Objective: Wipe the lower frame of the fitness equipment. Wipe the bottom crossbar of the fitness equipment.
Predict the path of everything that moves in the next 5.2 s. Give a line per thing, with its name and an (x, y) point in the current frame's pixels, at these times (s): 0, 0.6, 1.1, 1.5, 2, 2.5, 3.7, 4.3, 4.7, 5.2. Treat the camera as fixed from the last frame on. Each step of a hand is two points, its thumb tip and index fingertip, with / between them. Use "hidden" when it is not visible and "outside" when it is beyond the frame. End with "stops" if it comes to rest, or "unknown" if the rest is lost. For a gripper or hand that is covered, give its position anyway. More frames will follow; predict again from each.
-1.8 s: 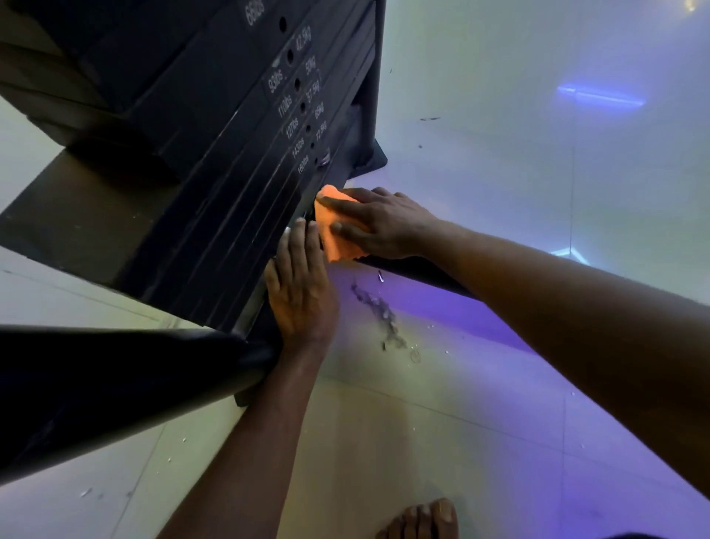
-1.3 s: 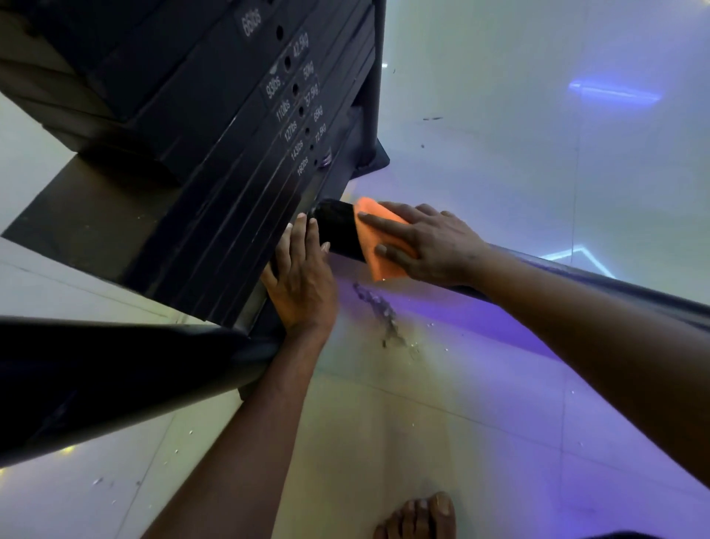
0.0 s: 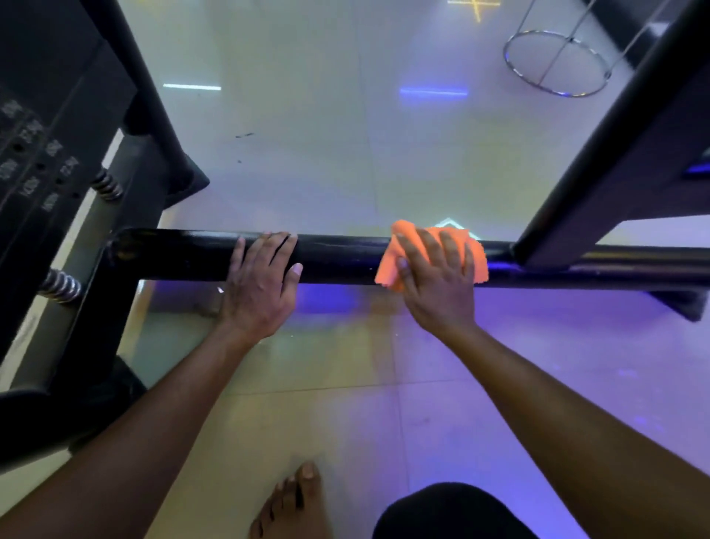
orange cleaning cloth: (433, 253) (449, 255) (406, 252) (293, 298) outside hidden hidden hidden hidden hidden
left hand: (294, 263)/(287, 233) (389, 268)/(383, 237) (323, 273)/(319, 248) (131, 285)/(153, 258) unknown
right hand: (404, 260)/(405, 230) (418, 264)/(418, 234) (381, 259)/(371, 235) (286, 235)/(271, 247) unknown

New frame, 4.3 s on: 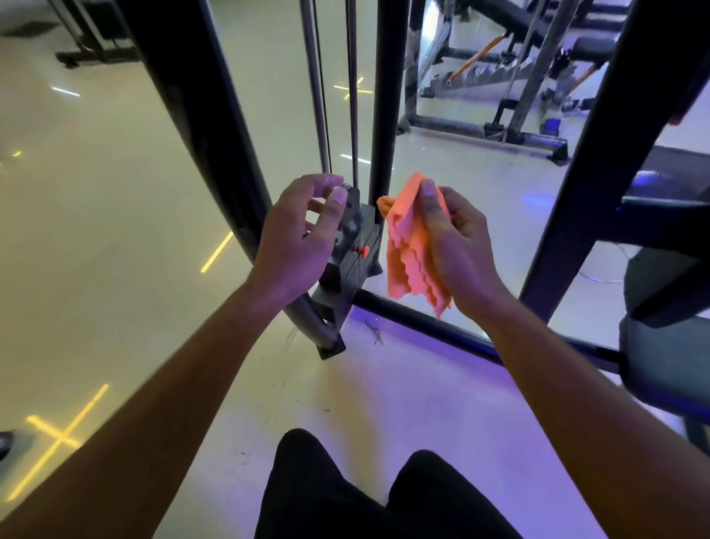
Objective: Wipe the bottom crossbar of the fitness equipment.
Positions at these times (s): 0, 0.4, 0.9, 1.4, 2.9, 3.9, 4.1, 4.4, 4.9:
orange cleaning cloth: (413, 242) (295, 34) outside outside hidden hidden hidden hidden hidden
left hand: (337, 190)/(341, 181) outside outside outside unknown
right hand: (430, 184)/(407, 208) outside outside unknown

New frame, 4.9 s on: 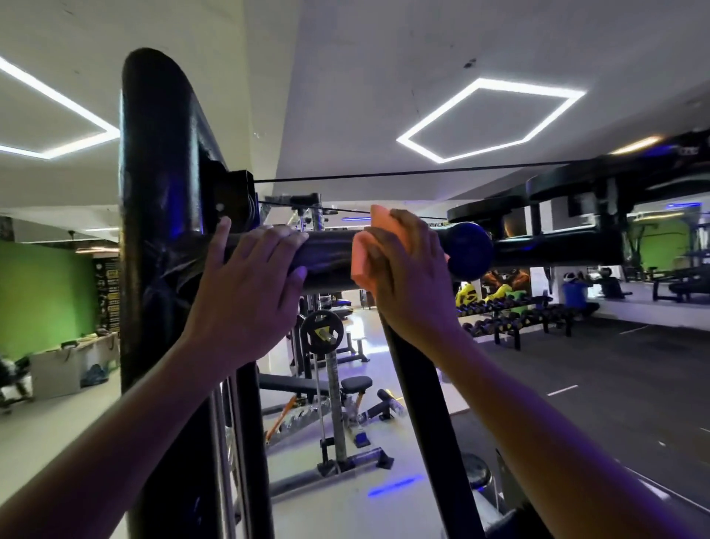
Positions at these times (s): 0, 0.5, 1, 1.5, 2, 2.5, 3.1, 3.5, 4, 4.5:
orange cleaning cloth: (383, 247) (382, 248) (360, 256) (384, 254) (335, 261) (388, 254) (367, 255) (340, 259) (417, 250) (390, 258)
left hand: (299, 269)/(298, 237) (286, 266)/(286, 242) (261, 259)/(262, 238) (239, 263)/(246, 231) (254, 264)/(260, 230) (258, 262)/(263, 229) (265, 263)/(269, 232) (267, 261)/(271, 231) (324, 260)/(323, 231) (325, 260)/(322, 231)
right hand: (374, 248)/(376, 226) (371, 248)/(382, 211) (324, 241)/(329, 225) (362, 247)/(366, 216) (303, 269)/(310, 231) (359, 244)/(369, 217) (338, 247)/(344, 221) (305, 255)/(309, 227) (407, 250)/(410, 221) (362, 265)/(373, 229)

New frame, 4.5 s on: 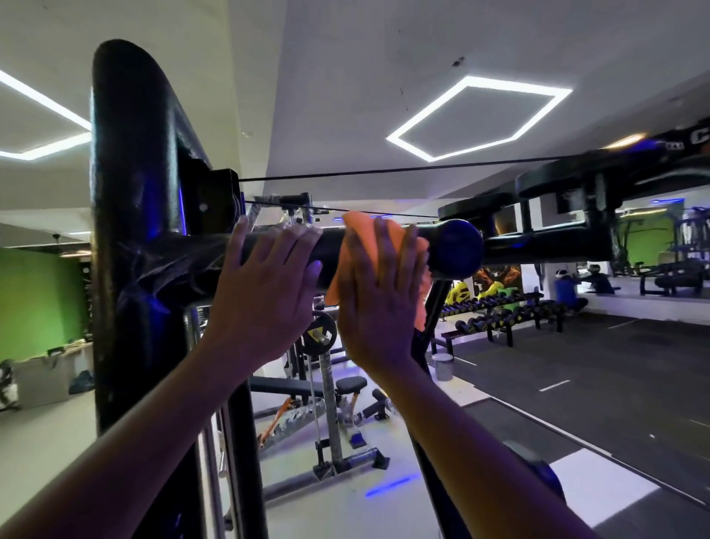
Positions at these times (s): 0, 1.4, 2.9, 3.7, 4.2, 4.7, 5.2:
orange cleaning cloth: (379, 258) (283, 261) (292, 257) (295, 255) (285, 256) (311, 247) (299, 248)
left hand: (311, 261)/(308, 231) (186, 273)/(195, 238) (183, 273)/(189, 236) stops
right hand: (350, 266)/(361, 228) (251, 262)/(265, 228) (273, 253)/(277, 229) (280, 249)/(285, 225) (275, 265)/(274, 239) (295, 241)/(296, 222) (284, 244)/(285, 218)

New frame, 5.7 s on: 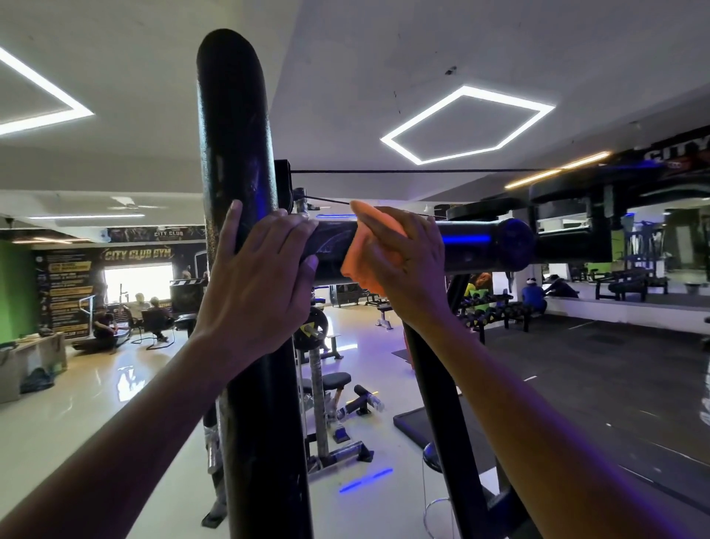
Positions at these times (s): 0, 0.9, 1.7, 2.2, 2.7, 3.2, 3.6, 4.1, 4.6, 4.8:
orange cleaning cloth: (377, 244) (385, 241) (396, 235) (385, 239) (382, 239) (383, 241) (342, 237) (351, 239) (295, 239) (373, 230)
left hand: (306, 255)/(305, 221) (306, 258)/(303, 222) (305, 260)/(303, 222) (305, 261)/(303, 221) (304, 261)/(301, 221) (306, 261)/(304, 219) (282, 247)/(272, 202) (264, 255)/(245, 200) (242, 252)/(232, 199) (239, 254)/(232, 202)
right hand: (373, 237)/(368, 208) (373, 233)/(372, 206) (385, 224)/(388, 198) (378, 234)/(380, 204) (373, 234)/(377, 203) (369, 238)/(377, 209) (338, 245)/(329, 211) (350, 232)/(357, 203) (269, 250)/(275, 213) (367, 217)/(368, 203)

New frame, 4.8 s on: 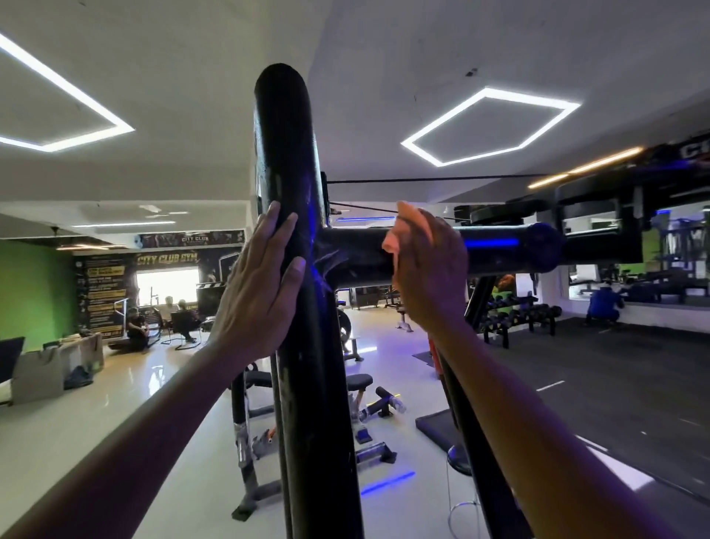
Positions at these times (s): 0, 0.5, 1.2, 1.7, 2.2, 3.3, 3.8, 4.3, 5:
orange cleaning cloth: (410, 236) (328, 252) (295, 193) (272, 173) (267, 186) (352, 256) (345, 257) (323, 235) (320, 407)
left hand: (296, 258)/(289, 213) (289, 264)/(279, 217) (269, 231)/(262, 190) (256, 209)/(257, 176) (248, 193)/(261, 170) (278, 285)/(269, 230) (292, 283)/(282, 228) (286, 281)/(277, 230) (279, 353)/(275, 303)
right hand: (407, 225)/(405, 211) (318, 278)/(317, 237) (288, 188)/(306, 142) (262, 182)/(267, 121) (249, 204)/(254, 140) (344, 255)/(349, 208) (332, 279)/(333, 235) (319, 246)/(320, 203) (304, 422)/(324, 358)

